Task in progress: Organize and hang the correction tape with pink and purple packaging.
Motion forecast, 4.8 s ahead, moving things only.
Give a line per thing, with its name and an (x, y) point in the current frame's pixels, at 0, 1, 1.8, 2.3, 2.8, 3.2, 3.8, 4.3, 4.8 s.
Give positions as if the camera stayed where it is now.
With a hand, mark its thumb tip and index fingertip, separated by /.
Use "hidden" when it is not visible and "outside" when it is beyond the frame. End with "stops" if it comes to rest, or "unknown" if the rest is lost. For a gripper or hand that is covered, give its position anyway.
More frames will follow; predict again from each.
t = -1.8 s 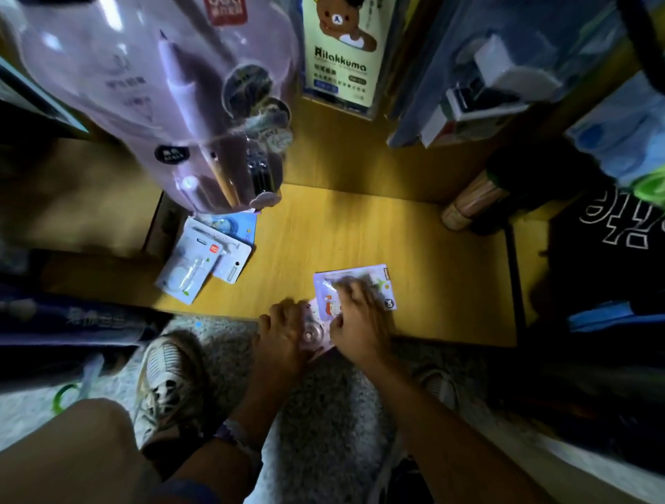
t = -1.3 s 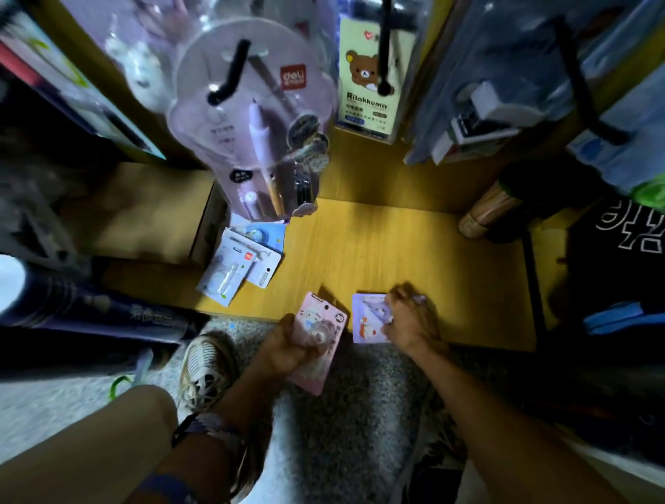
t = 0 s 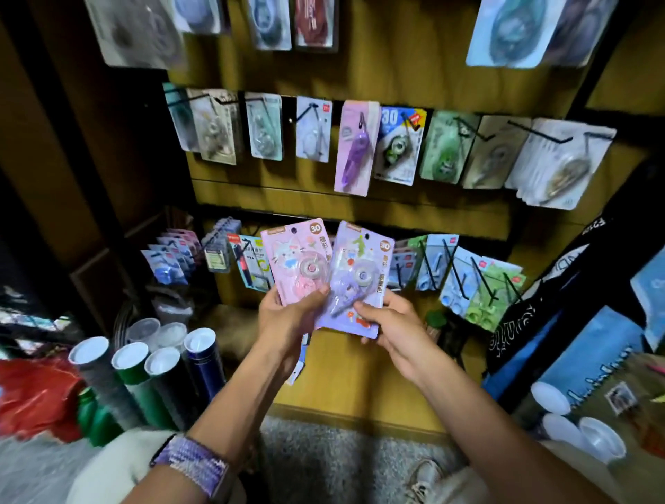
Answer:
pink cartoon correction tape pack: (299, 265) (282, 207) (129, 204) (130, 209) (127, 188) (135, 174) (157, 142) (162, 126) (198, 122)
purple cartoon correction tape pack: (355, 279) (351, 191) (143, 121) (131, 121) (177, 107) (107, 85) stops
left hand: (329, 296)/(320, 278) (322, 225)/(315, 218) (148, 225)/(140, 211) (151, 229)/(143, 218) (144, 211)/(138, 196) (152, 204)/(144, 188) (163, 234)/(122, 203) (166, 233)/(130, 204) (185, 234)/(155, 207)
right hand: (353, 306)/(353, 295) (351, 230)/(348, 238) (203, 163)/(202, 179) (189, 150)/(183, 119) (190, 150)/(215, 127) (167, 191)/(166, 199) (194, 160)/(190, 163) (189, 146)/(188, 133) (199, 155)/(218, 142)

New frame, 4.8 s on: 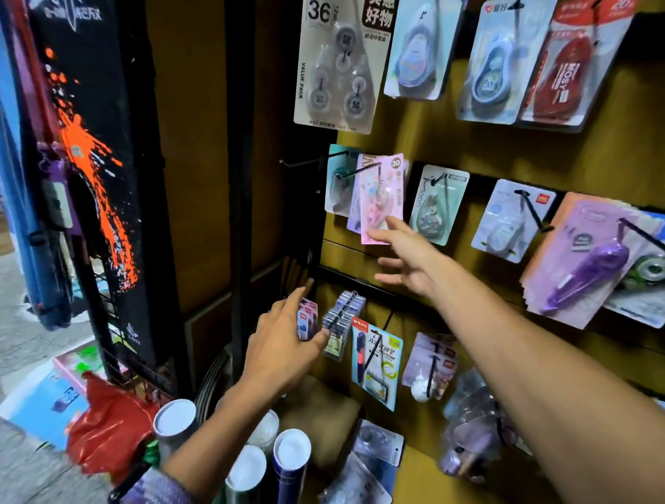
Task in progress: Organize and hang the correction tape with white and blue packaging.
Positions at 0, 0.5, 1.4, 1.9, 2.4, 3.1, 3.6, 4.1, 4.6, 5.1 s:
blue correction tape pack: (376, 472) (376, 472) (376, 472) (370, 476) (370, 478) outside outside outside outside outside
white Deli correction tape pack: outside outside (350, 486) outside outside outside outside outside outside outside
white Moon correction tape pack: (372, 498) (372, 498) (372, 498) outside outside outside outside outside outside (499, 497)
left hand: (326, 328)/(299, 283) (364, 419)/(335, 366) outside/(352, 493) outside/(351, 494) outside/(366, 486) outside outside outside outside outside
right hand: (365, 233)/(383, 217) outside/(429, 450) outside/(390, 492) outside/(378, 502) (373, 495)/(373, 478) outside outside outside outside outside

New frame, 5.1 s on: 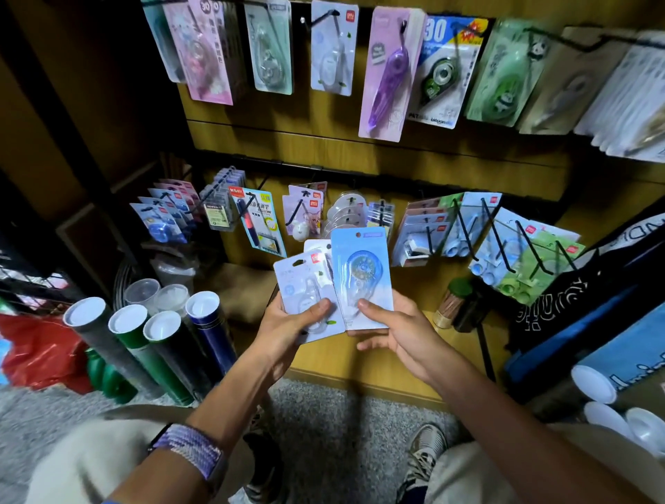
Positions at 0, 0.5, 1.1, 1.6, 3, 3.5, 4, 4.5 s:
blue correction tape pack: (362, 277) (302, 158) (266, 108) (357, 143) (88, 62) (103, 43) (157, 32) (157, 32)
white Deli correction tape pack: (309, 296) (209, 187) (142, 157) (248, 157) (54, 162) (56, 160) (64, 159) (60, 151)
white Moon correction tape pack: (323, 265) (238, 144) (179, 118) (284, 114) (87, 132) (87, 128) (96, 133) (158, 125)
left hand: (332, 304)/(319, 280) (244, 187)/(241, 181) (176, 160)/(160, 142) (281, 164)/(272, 154) (81, 166)/(68, 152) (82, 163)/(72, 152) (89, 164)/(82, 153) (87, 151)/(83, 141)
right hand: (358, 301)/(355, 291) (286, 187)/(288, 178) (272, 140)/(267, 139) (367, 181)/(360, 170) (115, 82)/(106, 82) (99, 62)/(84, 42) (119, 90)/(139, 87) (158, 141)/(166, 143)

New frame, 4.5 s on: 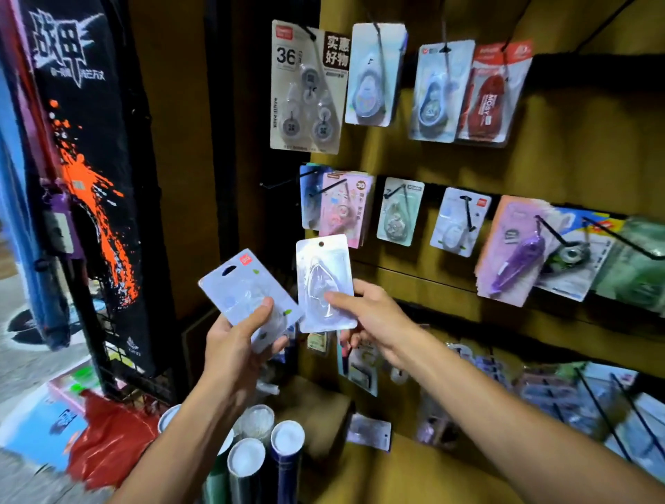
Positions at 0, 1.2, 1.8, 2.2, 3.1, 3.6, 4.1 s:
white Deli correction tape pack: (250, 299) (526, 318) (352, 292) (341, 283) (383, 275) (483, 277) (491, 265)
white Moon correction tape pack: (325, 283) (580, 338) (391, 235) (404, 226) (396, 213) stops
left hand: (270, 302)/(268, 291) (537, 353)/(516, 331) (359, 316)/(346, 302) (349, 308)/(340, 295) (391, 305)/(386, 290) (424, 355)/(396, 319) (423, 352)/(384, 305)
right hand: (325, 299)/(325, 296) outside/(647, 380) (415, 260)/(414, 269) (420, 235)/(443, 223) (407, 303)/(399, 310) (505, 309)/(496, 327) (513, 288)/(516, 273)

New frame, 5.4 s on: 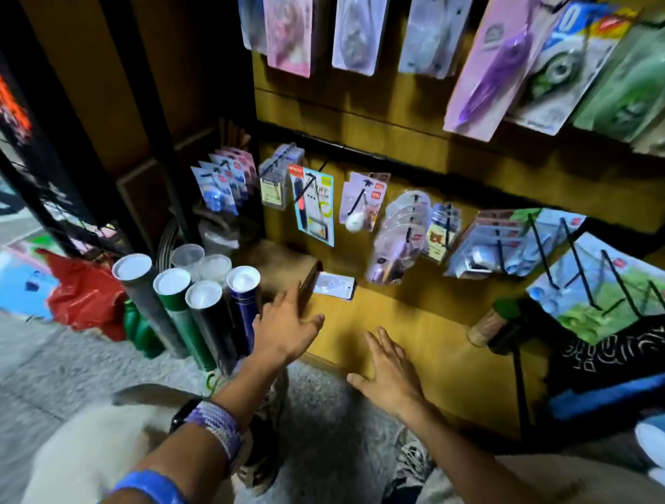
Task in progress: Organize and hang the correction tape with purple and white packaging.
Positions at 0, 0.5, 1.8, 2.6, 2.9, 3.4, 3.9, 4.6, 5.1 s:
white Moon correction tape pack: (334, 285) (334, 285) (346, 348) (350, 291) (343, 227) (286, 169) (264, 144) outside outside
purple and white correction tape pack: hidden hidden (333, 343) (308, 271) (290, 224) (338, 148) (310, 147) (239, 104) (230, 101)
left hand: (323, 311)/(297, 277) (323, 314)/(306, 297) (332, 362)/(319, 341) (315, 299)/(311, 282) (312, 239)/(308, 199) (286, 176)/(294, 161) (260, 149)/(273, 145) (248, 142)/(234, 111) (236, 133)/(224, 107)
right hand: (348, 369)/(366, 325) (336, 317)/(345, 292) (336, 358)/(353, 358) (333, 313)/(341, 296) (334, 238)/(334, 226) (330, 191)/(330, 165) (308, 145)/(310, 131) outside outside

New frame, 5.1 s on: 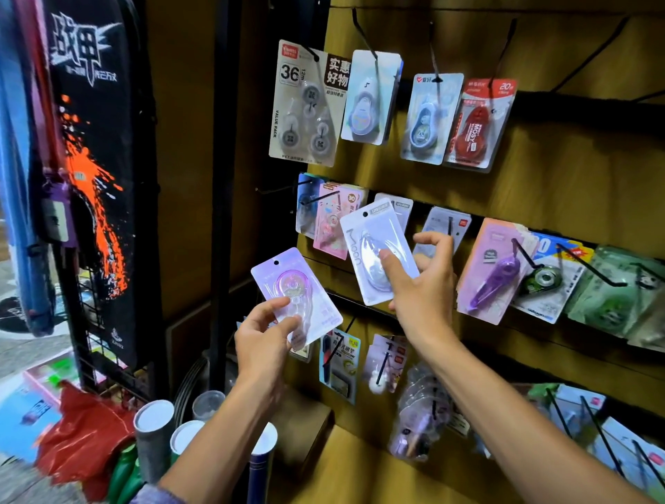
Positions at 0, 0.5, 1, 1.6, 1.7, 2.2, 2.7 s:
white Moon correction tape pack: (378, 251) (378, 243) (377, 244) (380, 226) stops
purple and white correction tape pack: (296, 297) (288, 298) (280, 301) (274, 281) (272, 275) (262, 229) (267, 225)
left hand: (296, 320)/(291, 302) (288, 322)/(284, 303) (281, 325)/(276, 306) (272, 305)/(268, 284) (269, 301)/(266, 280) (244, 289)/(224, 254) (240, 300)/(211, 257)
right hand: (386, 248)/(411, 244) (387, 242)/(394, 245) (387, 255)/(390, 237) (370, 256)/(389, 235) (357, 263)/(363, 248) (282, 241)/(275, 247) (282, 230)/(289, 232)

